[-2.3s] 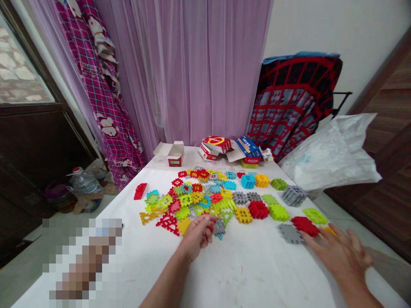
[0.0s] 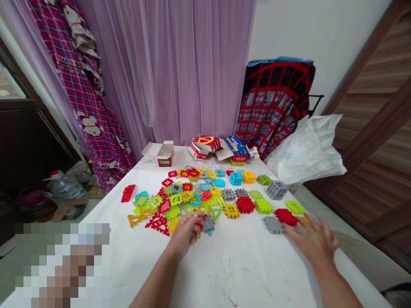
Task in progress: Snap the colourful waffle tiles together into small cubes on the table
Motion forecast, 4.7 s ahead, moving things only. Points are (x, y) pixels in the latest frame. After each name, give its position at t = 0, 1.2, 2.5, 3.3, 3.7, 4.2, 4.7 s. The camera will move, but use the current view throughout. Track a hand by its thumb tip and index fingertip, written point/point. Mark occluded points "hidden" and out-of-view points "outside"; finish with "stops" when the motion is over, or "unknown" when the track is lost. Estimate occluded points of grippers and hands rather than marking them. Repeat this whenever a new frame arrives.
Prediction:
solid red waffle tile: hidden hidden (209, 225) (286, 213) stops
left hand: (199, 212)/(204, 216) (165, 209)/(165, 211) (193, 219)/(198, 224) (164, 211)/(168, 205) stops
right hand: (288, 222)/(293, 219) (226, 226)/(220, 222) (218, 231)/(220, 218) (292, 219)/(299, 221) stops

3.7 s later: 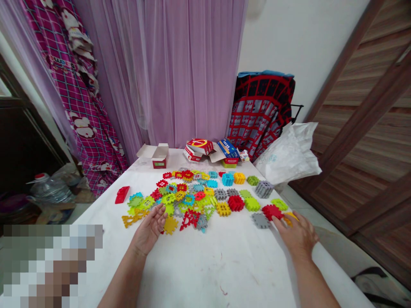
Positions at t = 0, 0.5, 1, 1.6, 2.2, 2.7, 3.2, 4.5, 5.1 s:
right hand: (276, 216)/(282, 217) (276, 216)/(282, 216) (276, 217)/(282, 216) (274, 217)/(281, 216) (275, 217)/(281, 216) (273, 217)/(281, 216) (273, 217)/(281, 216) (282, 219)/(283, 216) (242, 202)/(239, 198)

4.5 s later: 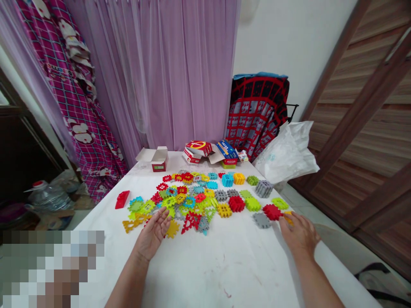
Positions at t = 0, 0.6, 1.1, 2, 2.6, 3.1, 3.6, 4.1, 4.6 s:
red window waffle tile: (182, 190) (182, 190) (182, 190) (190, 197) (205, 212) (213, 214) (223, 219) (242, 195) (236, 198)
blue open-frame waffle tile: hidden hidden hidden (182, 205) (196, 217) (204, 230) stops
left hand: (160, 215)/(164, 206) (158, 213)/(162, 207) (158, 211)/(161, 206) (169, 210)/(170, 206) (196, 223)/(197, 218) (204, 220)/(203, 220) (222, 221)/(216, 227) (195, 222)/(194, 221) (178, 225)/(178, 224)
right hand: (284, 218)/(284, 216) (243, 202)/(239, 198) (190, 193)/(186, 188) (193, 203)/(187, 189) (205, 219)/(203, 206) (215, 221)/(213, 211) (226, 228)/(221, 208) (245, 204)/(241, 191) (241, 206)/(236, 193)

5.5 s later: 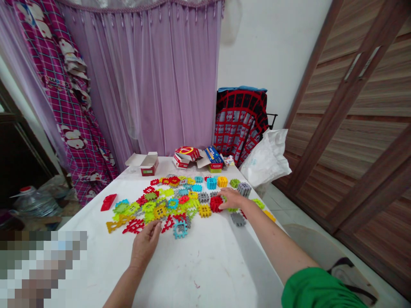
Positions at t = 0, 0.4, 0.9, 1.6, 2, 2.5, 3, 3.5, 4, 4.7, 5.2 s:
red open-frame waffle tile: (149, 190) (149, 190) (149, 190) (149, 190) (149, 190) (148, 188) (174, 201) (188, 219) (191, 219) (190, 223) (192, 224)
left hand: (159, 226)/(160, 225) (159, 225)/(160, 225) (159, 226)/(161, 225) (143, 199)/(144, 199) (146, 192)/(143, 191) (145, 190)/(142, 190) (165, 205)/(169, 203) (180, 222)/(188, 221) (184, 219)/(184, 220) (187, 223)/(183, 228) (186, 222)/(184, 227)
right hand: (220, 209)/(216, 196) (220, 207)/(217, 193) (207, 206)/(203, 203) (196, 223)/(196, 229) (196, 222)/(196, 230) (196, 223)/(195, 230) (198, 216)/(196, 221) (193, 219)/(194, 215) (196, 219)/(195, 215) (192, 233)/(191, 216) (193, 234)/(193, 217)

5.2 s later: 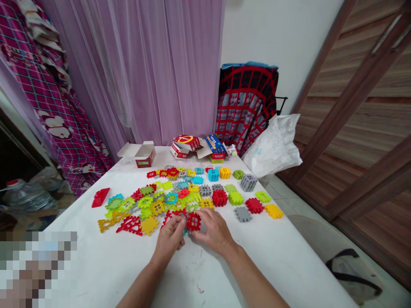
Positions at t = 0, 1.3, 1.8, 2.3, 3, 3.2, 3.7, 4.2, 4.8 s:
red open-frame waffle tile: (193, 222) (220, 193) stops
left hand: (186, 220)/(185, 225) (174, 215)/(178, 217) stops
right hand: (194, 232)/(193, 213) (223, 200)/(217, 189) (223, 200)/(218, 190) (227, 196)/(220, 186) (226, 206)/(223, 199) (225, 207)/(221, 201) (225, 208)/(221, 203) (224, 209)/(220, 205) (226, 199)/(224, 193)

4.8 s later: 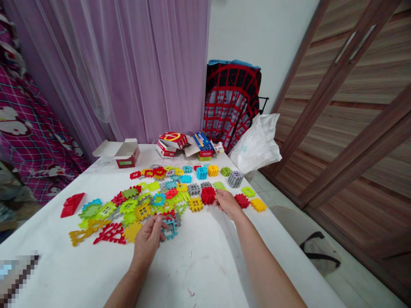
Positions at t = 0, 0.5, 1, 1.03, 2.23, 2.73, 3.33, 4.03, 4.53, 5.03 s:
left hand: (162, 217)/(165, 220) (163, 217)/(165, 221) (160, 216)/(164, 220) (160, 216)/(164, 220) (161, 218)/(165, 222) (169, 201)/(176, 196) (204, 178)/(214, 182) (206, 176)/(215, 183) (156, 196)/(163, 193) (147, 221)/(147, 212)
right hand: (215, 197)/(212, 191) (215, 198)/(212, 194) (201, 189)/(210, 176) (200, 190)/(209, 176) (214, 179)/(216, 174) (228, 180)/(221, 176) (223, 182)/(216, 178) (220, 182)/(214, 180) (219, 186)/(203, 192) (186, 217)/(185, 221)

